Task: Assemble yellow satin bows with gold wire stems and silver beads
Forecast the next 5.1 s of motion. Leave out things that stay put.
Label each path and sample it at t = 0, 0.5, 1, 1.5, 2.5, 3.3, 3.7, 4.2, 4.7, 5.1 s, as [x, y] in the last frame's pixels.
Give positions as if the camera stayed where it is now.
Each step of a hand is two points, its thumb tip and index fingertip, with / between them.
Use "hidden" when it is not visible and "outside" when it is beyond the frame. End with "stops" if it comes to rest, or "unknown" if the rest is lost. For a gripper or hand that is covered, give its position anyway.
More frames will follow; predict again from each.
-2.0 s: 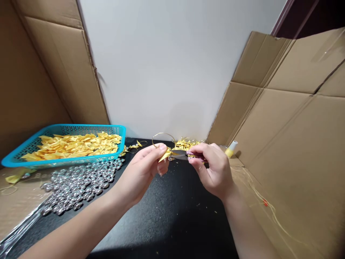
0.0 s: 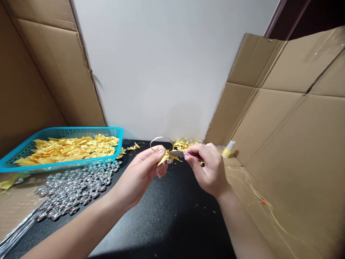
yellow satin bow with gold wire loop and silver bead: [167, 156] [172, 155] [176, 156] [166, 150] [166, 152] [167, 153] [167, 153] [166, 150] [169, 149] [177, 154]
pink thread snips: [184, 155] [186, 156] [188, 158] [191, 160] [188, 159] [188, 159] [188, 159] [183, 154] [173, 169] [181, 171]
left hand: [167, 149]/[161, 164] [168, 151]/[164, 167] [172, 158]/[169, 171] [165, 152]/[158, 167] [168, 154]/[159, 169] [167, 155]/[160, 168] [167, 155]/[159, 168] [162, 147]/[157, 161] [167, 150]/[159, 162] [172, 158]/[165, 167]
right hand: [188, 155]/[187, 159] [173, 160]/[175, 160] [171, 164]/[173, 164] [191, 163]/[189, 163] [185, 161]/[188, 164] [186, 161]/[188, 164] [185, 160]/[188, 165] [183, 154]/[184, 156] [172, 171]/[173, 169] [175, 162]/[184, 159]

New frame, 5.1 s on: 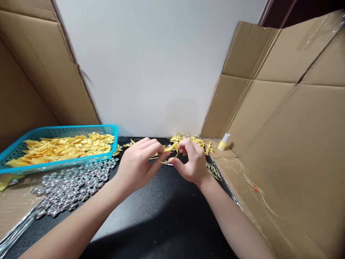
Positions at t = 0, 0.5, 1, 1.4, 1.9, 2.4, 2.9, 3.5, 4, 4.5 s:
yellow satin bow with gold wire loop and silver bead: [170, 149] [172, 149] [170, 151] [171, 149] [168, 150] [167, 148] [169, 152] [165, 149] stops
pink thread snips: [169, 164] [169, 164] [169, 164] [169, 164] [169, 164] [169, 164] [169, 164] [169, 164] [172, 163] [201, 121]
left hand: [166, 153]/[160, 161] [166, 150]/[159, 161] [167, 149]/[160, 161] [166, 148]/[159, 160] [166, 148]/[157, 159] [162, 146]/[165, 146] [167, 151]/[167, 155] [163, 148]/[163, 146] [160, 150]/[158, 152] [159, 149]/[157, 152]
right hand: [169, 157]/[178, 153] [182, 146]/[183, 158] [173, 147]/[177, 159] [178, 144]/[181, 157] [174, 147]/[178, 160] [170, 148]/[173, 157] [174, 154]/[176, 152] [173, 157]/[175, 146] [177, 165]/[179, 163] [203, 131]/[203, 128]

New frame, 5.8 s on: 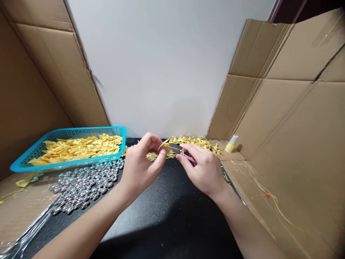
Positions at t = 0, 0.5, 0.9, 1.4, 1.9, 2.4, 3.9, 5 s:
pink thread snips: [182, 152] [182, 153] [181, 152] [185, 151] [182, 152] [188, 150] [192, 150] [188, 155]
right hand: [178, 156]/[178, 151] [179, 155]/[178, 148] [180, 155]/[178, 150] [182, 153]/[179, 147] [180, 155]/[178, 149] [183, 154]/[181, 147] [186, 153]/[186, 156] [184, 157]/[183, 151]

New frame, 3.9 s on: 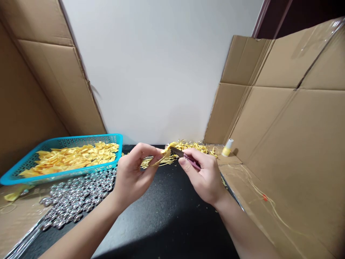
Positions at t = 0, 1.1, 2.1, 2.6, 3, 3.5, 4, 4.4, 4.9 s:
yellow satin bow with gold wire loop and silver bead: [168, 150] [166, 152] [166, 153] [166, 153] [166, 151] [165, 151] [171, 154] [168, 158] [169, 163]
pink thread snips: [185, 157] [183, 161] [180, 160] [180, 160] [180, 159] [177, 165] [175, 170] [172, 171] [180, 175]
left hand: [158, 160]/[159, 156] [162, 154]/[155, 155] [164, 157]/[157, 155] [164, 157]/[157, 156] [163, 155]/[157, 155] [163, 155]/[158, 152] [166, 155]/[165, 153] [169, 158]/[166, 155] [171, 158]/[168, 155]
right hand: [180, 159]/[181, 163] [178, 163]/[178, 157] [178, 162]/[175, 154] [178, 162]/[175, 155] [180, 159]/[177, 154] [176, 167]/[177, 166] [174, 173]/[175, 172] [175, 168]/[174, 164] [175, 162]/[176, 162]

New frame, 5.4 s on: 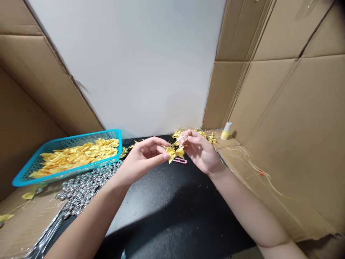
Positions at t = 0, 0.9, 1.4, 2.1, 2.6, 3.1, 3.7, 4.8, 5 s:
yellow satin bow with gold wire loop and silver bead: [175, 153] [172, 153] [172, 151] [172, 160] [173, 154] [184, 150] [189, 148] hidden hidden
left hand: [171, 156]/[170, 148] [168, 147]/[165, 154] [162, 145]/[156, 154] [166, 167]/[161, 172] [169, 161]/[164, 161] [167, 148]/[165, 147] [161, 144]/[158, 145] [83, 157]/[83, 153] [99, 150]/[97, 147]
right hand: [187, 138]/[185, 141] [177, 144]/[179, 148] [183, 143]/[182, 148] [189, 169]/[185, 181] [183, 155]/[183, 160] [191, 128]/[191, 129] [190, 150]/[189, 147] [183, 179]/[179, 181] [184, 176]/[181, 179]

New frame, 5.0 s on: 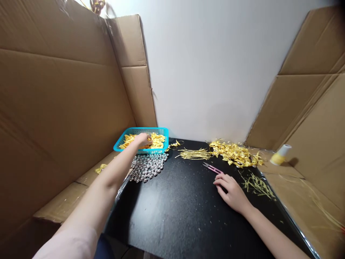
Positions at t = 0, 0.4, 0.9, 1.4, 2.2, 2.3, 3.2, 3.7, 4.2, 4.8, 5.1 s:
plain yellow satin bow: [149, 139] [152, 130] [199, 172] [199, 181] [199, 183] [199, 184] [199, 186] [199, 189] [200, 192] [201, 192] [201, 179]
left hand: [152, 140]/[151, 137] [156, 133]/[152, 135] [200, 173]/[196, 176] [199, 178]/[195, 177] [198, 181]/[194, 183] [198, 182]/[194, 183] [199, 185]/[194, 187] [199, 185]/[194, 187] [201, 187]/[195, 190] [201, 191]/[194, 188] [203, 183]/[197, 179]
right hand: [218, 185]/[214, 187] [219, 183]/[216, 184] [200, 172]/[200, 180] [201, 174]/[202, 182] [202, 181]/[201, 182] [202, 183]/[202, 183] [200, 185]/[202, 185] [200, 188]/[204, 188] [203, 196]/[208, 195] [203, 194]/[206, 192] [203, 181]/[202, 176]

